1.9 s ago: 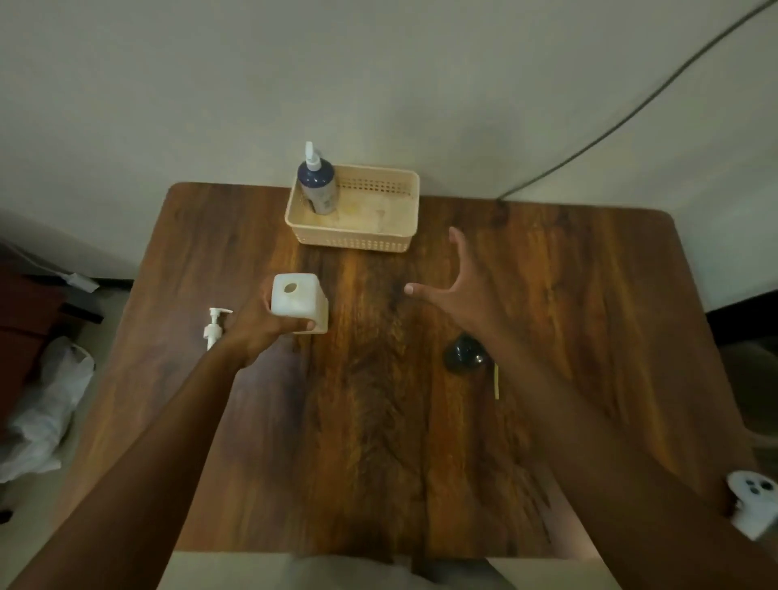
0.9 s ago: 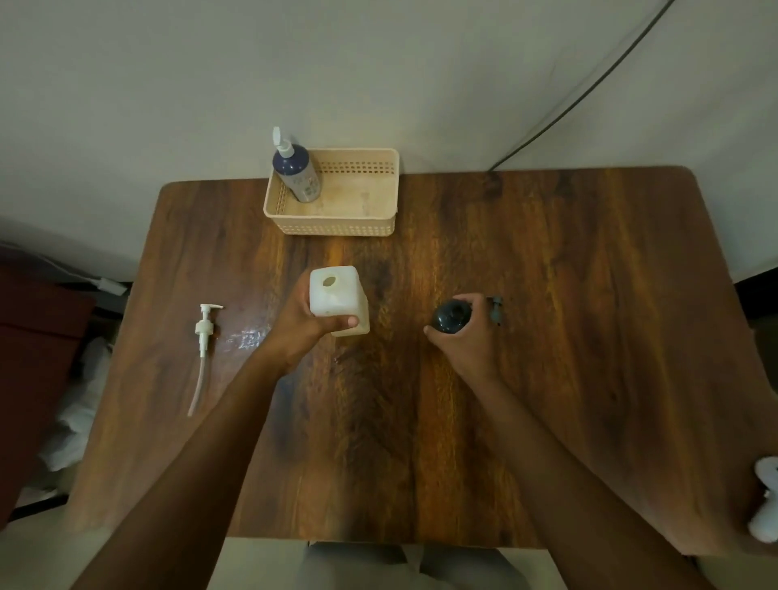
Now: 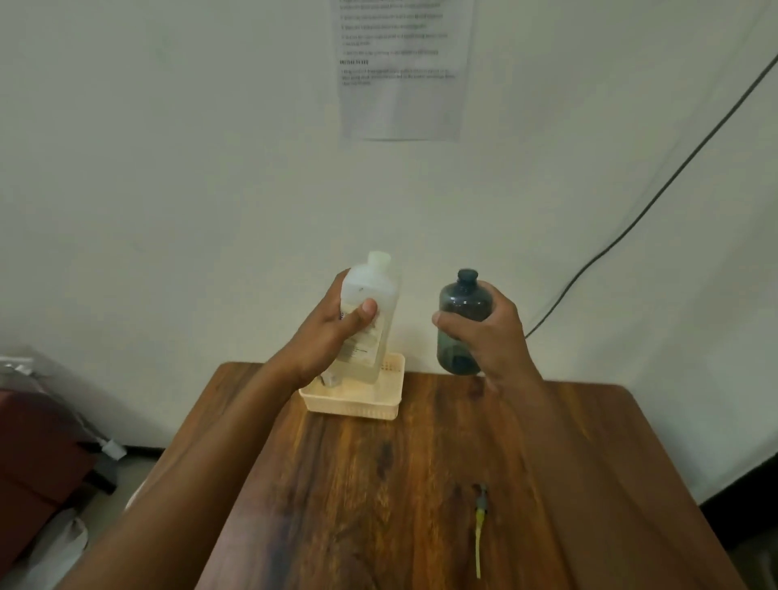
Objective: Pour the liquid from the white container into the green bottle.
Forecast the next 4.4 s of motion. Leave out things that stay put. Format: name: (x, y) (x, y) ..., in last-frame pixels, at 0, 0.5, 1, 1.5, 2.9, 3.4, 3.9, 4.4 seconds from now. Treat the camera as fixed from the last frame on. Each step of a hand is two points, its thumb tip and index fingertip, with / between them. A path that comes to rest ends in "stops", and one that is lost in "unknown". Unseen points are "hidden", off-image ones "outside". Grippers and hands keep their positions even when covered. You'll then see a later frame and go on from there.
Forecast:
white plastic container: (366, 316) (382, 272) (389, 263) (384, 255) (383, 225) (381, 220) (378, 217) (372, 214)
green bottle: (463, 324) (470, 303) (476, 299) (474, 307) (468, 306) stops
left hand: (376, 298)/(373, 274) (406, 259)/(411, 222) (418, 256)/(426, 197) (409, 255)/(428, 196) (408, 243)/(441, 187) (401, 239)/(439, 182) (404, 240)/(440, 184) (392, 235)/(431, 177)
right hand: (434, 316)/(455, 286) (434, 297)/(454, 261) (439, 295)/(458, 258) (437, 303)/(454, 262) (429, 299)/(448, 262) (431, 297)/(451, 261) (429, 295)/(450, 258) (424, 299)/(442, 262)

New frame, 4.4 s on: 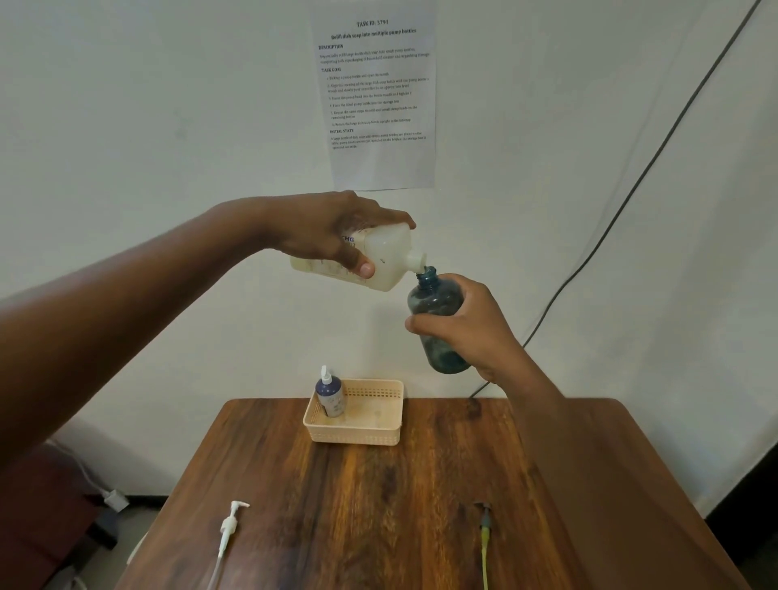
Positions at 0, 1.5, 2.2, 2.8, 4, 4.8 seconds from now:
white plastic container: (359, 253) (353, 247) (351, 242) (350, 242) (353, 236) (356, 237)

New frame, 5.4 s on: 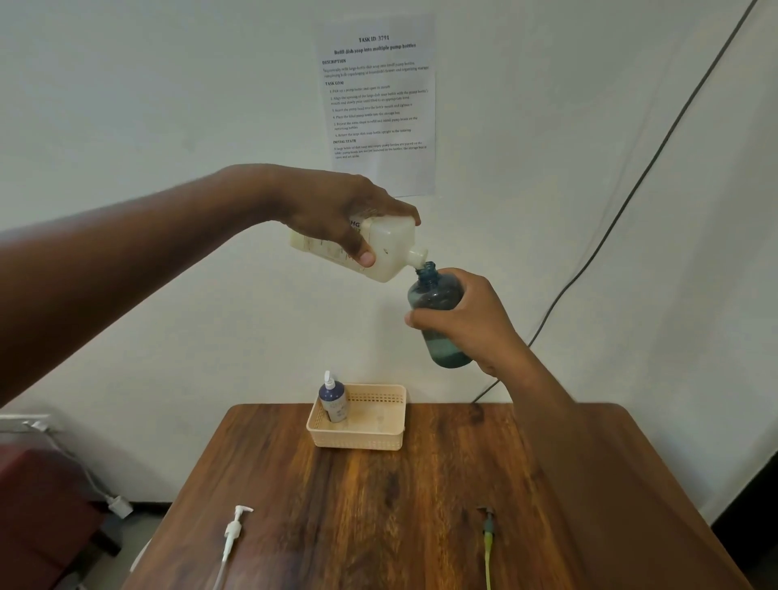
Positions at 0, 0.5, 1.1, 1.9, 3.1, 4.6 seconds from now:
white plastic container: (359, 242) (359, 239) (360, 234) (361, 229) (353, 226) (296, 355)
green bottle: (439, 316) (439, 315) (440, 314) (440, 311) (430, 311) (360, 342)
left hand: (373, 262)/(414, 228) (375, 260)/(416, 223) (373, 257)/(417, 218) (371, 250)/(419, 212) (366, 247)/(413, 208) (293, 358)/(295, 320)
right hand: (405, 311)/(422, 278) (405, 312)/(421, 282) (407, 310)/(423, 277) (407, 305)/(422, 272) (398, 306)/(414, 274) (326, 341)/(355, 309)

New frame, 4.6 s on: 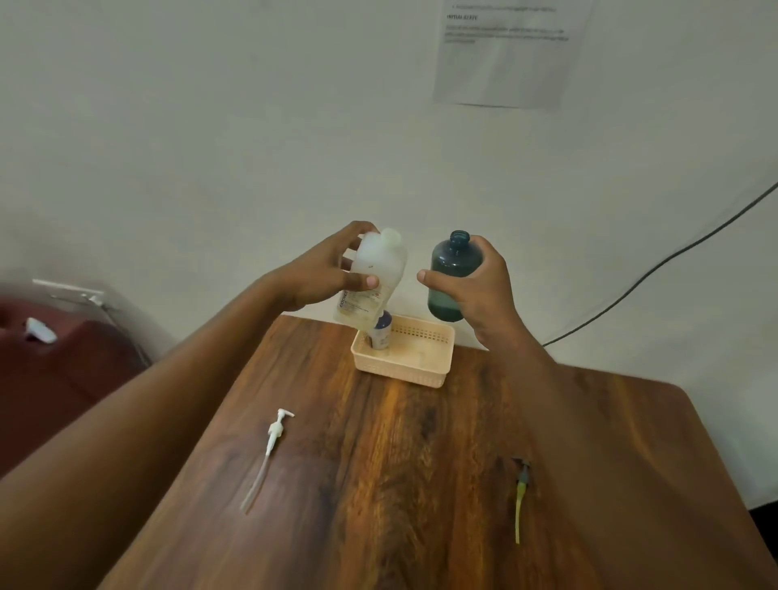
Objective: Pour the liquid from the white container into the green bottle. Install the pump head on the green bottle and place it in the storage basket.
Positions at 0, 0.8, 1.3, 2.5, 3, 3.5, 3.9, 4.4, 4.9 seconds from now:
white plastic container: (372, 280) (324, 380) (312, 412) (315, 426) stops
green bottle: (452, 277) (371, 358) (356, 379) (474, 404) (572, 452) (586, 482) (562, 440) (521, 332) (505, 281)
green pump head with yellow tube: (521, 484) (521, 484) (521, 484) (521, 484) (521, 484) (518, 486) (502, 435) (472, 288) (515, 121)
left hand: (374, 282)/(379, 240) (318, 393)/(317, 355) (307, 430)/(305, 396) (443, 424)/(438, 367) (524, 473)/(517, 419) (534, 473)/(535, 474) (506, 427)/(511, 420) (488, 283)/(483, 262) (532, 115)/(524, 71)
right hand: (415, 270)/(451, 238) (345, 366)/(370, 332) (331, 388)/(353, 359) (448, 402)/(474, 380) (541, 447)/(569, 428) (554, 477)/(582, 458) (531, 438)/(556, 416) (492, 323)/(523, 297) (473, 267)/(501, 242)

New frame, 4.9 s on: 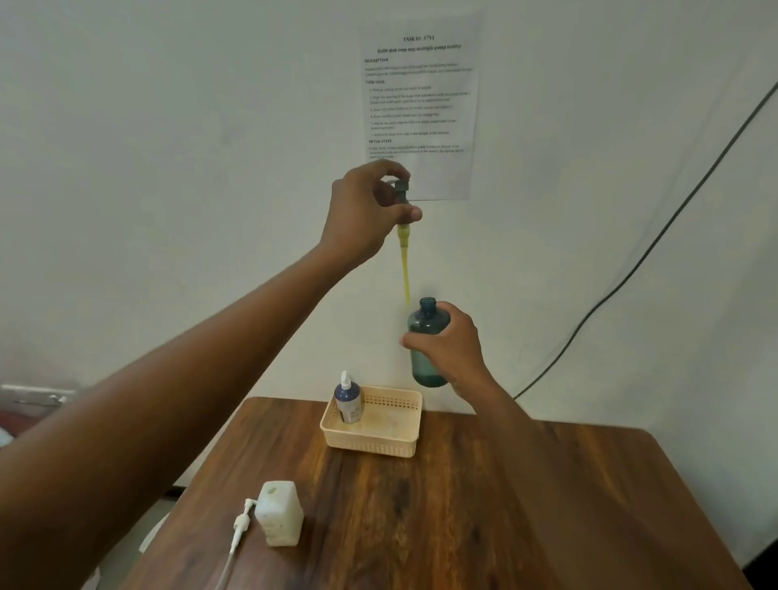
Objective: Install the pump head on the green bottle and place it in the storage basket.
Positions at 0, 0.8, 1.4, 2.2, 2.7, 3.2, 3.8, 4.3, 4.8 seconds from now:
green bottle: (429, 344) (426, 317) (436, 318) (442, 308) (446, 296) (451, 299) (451, 289) stops
green pump head with yellow tube: (402, 221) (425, 249) (435, 257) (445, 246) (450, 232) (450, 232) (456, 218) stops
left hand: (416, 216)/(405, 187) (440, 248)/(430, 217) (445, 271)/(438, 235) (456, 258)/(442, 220) (464, 254)/(440, 200) (473, 249)/(442, 185) (463, 237)/(458, 205) (463, 232)/(462, 217) (464, 229)/(465, 221)
right hand: (399, 335)/(422, 311) (396, 300)/(419, 279) (407, 299)/(432, 275) (410, 290)/(438, 265) (416, 279)/(440, 251) (420, 285)/(445, 255) (420, 271)/(440, 247) stops

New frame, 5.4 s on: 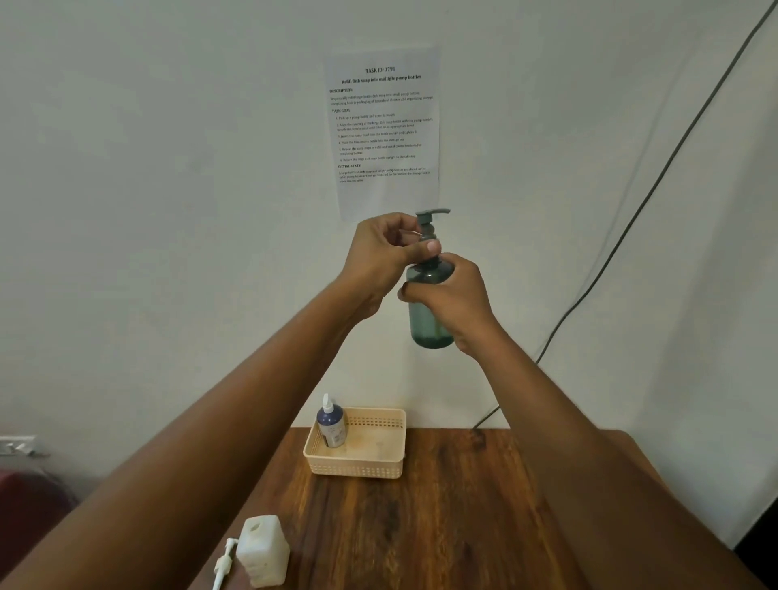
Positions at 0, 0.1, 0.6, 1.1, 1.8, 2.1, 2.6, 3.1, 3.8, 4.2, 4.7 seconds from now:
green bottle: (430, 302) (434, 305) (429, 307) (429, 316) (421, 312) (427, 309) (430, 308) (428, 312) (397, 319) (372, 345) (355, 377)
green pump head with yellow tube: (428, 231) (430, 237) (425, 238) (425, 246) (411, 241) (420, 237) (425, 237) (422, 236) (394, 261) (369, 303) (356, 347)
left hand: (435, 249)/(428, 238) (430, 253)/(433, 237) (428, 256)/(433, 243) (425, 261)/(432, 247) (420, 254)/(426, 247) (412, 252)/(427, 241) (424, 251)/(435, 242) (432, 249)/(440, 247) (361, 266)/(358, 249) (334, 313)/(324, 291) (327, 362)/(316, 343)
right hand: (399, 288)/(415, 266) (402, 292)/(417, 272) (398, 297)/(411, 274) (405, 312)/(405, 295) (397, 308)/(397, 287) (403, 304)/(402, 286) (405, 303)/(405, 285) (407, 307)/(401, 286) (376, 310)/(376, 288) (352, 344)/(357, 320) (338, 379)/(349, 354)

